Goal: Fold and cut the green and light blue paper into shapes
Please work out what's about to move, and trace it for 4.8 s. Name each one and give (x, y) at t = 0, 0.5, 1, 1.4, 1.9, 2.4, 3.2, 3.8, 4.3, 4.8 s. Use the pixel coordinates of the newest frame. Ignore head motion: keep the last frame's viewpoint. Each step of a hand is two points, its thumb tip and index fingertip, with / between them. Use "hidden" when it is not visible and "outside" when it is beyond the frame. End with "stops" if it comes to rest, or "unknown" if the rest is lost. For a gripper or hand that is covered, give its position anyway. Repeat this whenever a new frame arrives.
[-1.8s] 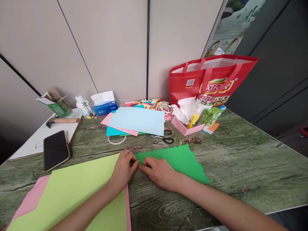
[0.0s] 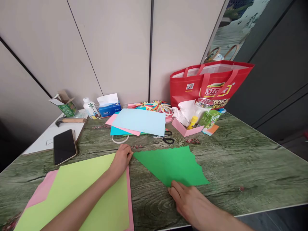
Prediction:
green paper with scalloped edges: (171, 166) (170, 169) (169, 173) (164, 167) (161, 170) (148, 145) (155, 163) stops
left hand: (132, 152)/(131, 158) (132, 152)/(132, 158) (130, 150)/(131, 145) (133, 148)/(137, 145) (144, 161)/(145, 156) (134, 149)/(132, 147) (142, 164)/(140, 169) (148, 183)/(156, 183) (149, 188)/(159, 186) (149, 186)/(153, 187)
right hand: (183, 202)/(174, 204) (161, 160)/(158, 153) (157, 164)/(158, 154) (161, 143)/(163, 145) (159, 144)/(159, 140) (177, 135)/(169, 133) (172, 168)/(175, 172) (163, 157)/(163, 153) (163, 162)/(162, 160) (166, 191)/(157, 176)

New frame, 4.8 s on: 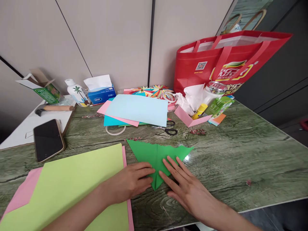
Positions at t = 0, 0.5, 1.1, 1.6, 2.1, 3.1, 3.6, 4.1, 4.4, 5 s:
left hand: (150, 186)/(154, 185) (148, 189)/(155, 190) (148, 190)/(157, 190) (148, 189)/(152, 190) (148, 195)/(158, 192) (149, 200)/(157, 191) (152, 201)/(158, 193) (152, 198)/(158, 194) (152, 198)/(158, 194) (152, 199)/(157, 192)
right hand: (168, 188)/(159, 172) (166, 191)/(157, 173) (166, 193)/(156, 174) (166, 200)/(156, 181) (165, 200)/(155, 180) (165, 200)/(154, 180) (167, 199)/(156, 181) (168, 190)/(159, 179) (173, 176)/(157, 167) (165, 173)/(155, 157)

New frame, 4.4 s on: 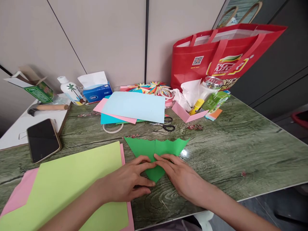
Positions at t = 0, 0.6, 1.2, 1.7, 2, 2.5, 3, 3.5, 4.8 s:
green paper with scalloped edges: (155, 152) (152, 154) (155, 155) (155, 155) (157, 157) (157, 162) (149, 136) (145, 147) (141, 157)
left hand: (151, 194)/(157, 189) (150, 194)/(155, 187) (150, 194)/(155, 187) (150, 195)/(154, 184) (151, 197)/(157, 176) (153, 188)/(155, 174) (131, 157)/(136, 153) (130, 148)/(130, 141) (126, 142)/(129, 130)
right hand: (171, 171)/(155, 163) (163, 168)/(153, 153) (184, 144)/(181, 130) (188, 143)/(183, 134) (192, 152)/(180, 142) (190, 172)/(182, 160) (198, 130)/(187, 126) (162, 154)/(158, 140) (170, 140)/(161, 141)

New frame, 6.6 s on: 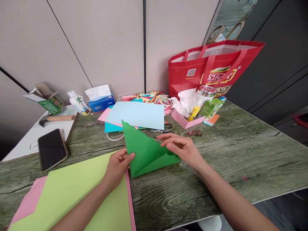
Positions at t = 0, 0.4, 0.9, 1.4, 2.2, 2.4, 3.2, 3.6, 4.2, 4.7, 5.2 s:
green paper with scalloped edges: (147, 153) (141, 148) (140, 141) (140, 140) (136, 138) (130, 130) (127, 116) (139, 120) (143, 120) (125, 109) (132, 120)
black-handled scissors: (164, 130) (164, 130) (164, 130) (164, 130) (168, 134) (169, 137) (160, 161) (159, 145) (163, 143) (144, 158) (146, 159)
left hand: (137, 154)/(137, 150) (127, 147)/(127, 144) (122, 145)/(119, 145) (127, 147)/(124, 149) (126, 145)/(125, 143) (121, 137)/(118, 136) (121, 122)/(114, 130) (138, 133)/(134, 134) (146, 138)/(143, 138) (128, 128)/(122, 131) (136, 133)/(131, 133)
right hand: (165, 143)/(163, 148) (161, 158)/(163, 148) (162, 153)/(158, 142) (165, 148)/(158, 135) (172, 138)/(167, 132) (174, 139)/(168, 133) (157, 170)/(154, 155) (147, 145)/(156, 142) (152, 142)/(158, 136) (136, 170)/(136, 152) (140, 168)/(135, 157)

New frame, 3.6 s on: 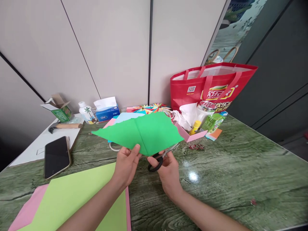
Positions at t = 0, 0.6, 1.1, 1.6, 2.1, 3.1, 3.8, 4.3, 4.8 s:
green paper with scalloped edges: (143, 133) (146, 133) (131, 122) (137, 132) stops
black-handled scissors: (161, 158) (165, 157) (146, 171) (148, 172) (149, 170) stops
left hand: (142, 145)/(138, 146) (149, 151)/(146, 150) (132, 140)/(127, 142) (140, 145)/(135, 145) (141, 147)/(137, 141) (141, 147)/(137, 146) (141, 147)/(137, 147) (141, 147)/(133, 154) (141, 148)/(136, 150)
right hand: (149, 158)/(159, 155) (154, 155)/(160, 149) (138, 183)/(138, 164) (142, 181)/(138, 170) stops

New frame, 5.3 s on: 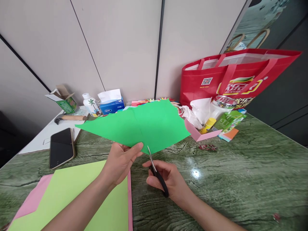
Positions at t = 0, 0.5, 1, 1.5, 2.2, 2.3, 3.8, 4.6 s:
green paper with scalloped edges: (141, 126) (141, 126) (142, 126) (142, 126) (142, 130) (142, 130) (145, 132) (144, 132)
left hand: (147, 146)/(141, 147) (147, 145)/(141, 144) (146, 145)/(142, 142) (147, 145)/(142, 144) (143, 139)/(142, 129) (143, 139)/(141, 127) (147, 143)/(144, 132) (147, 143)/(143, 133)

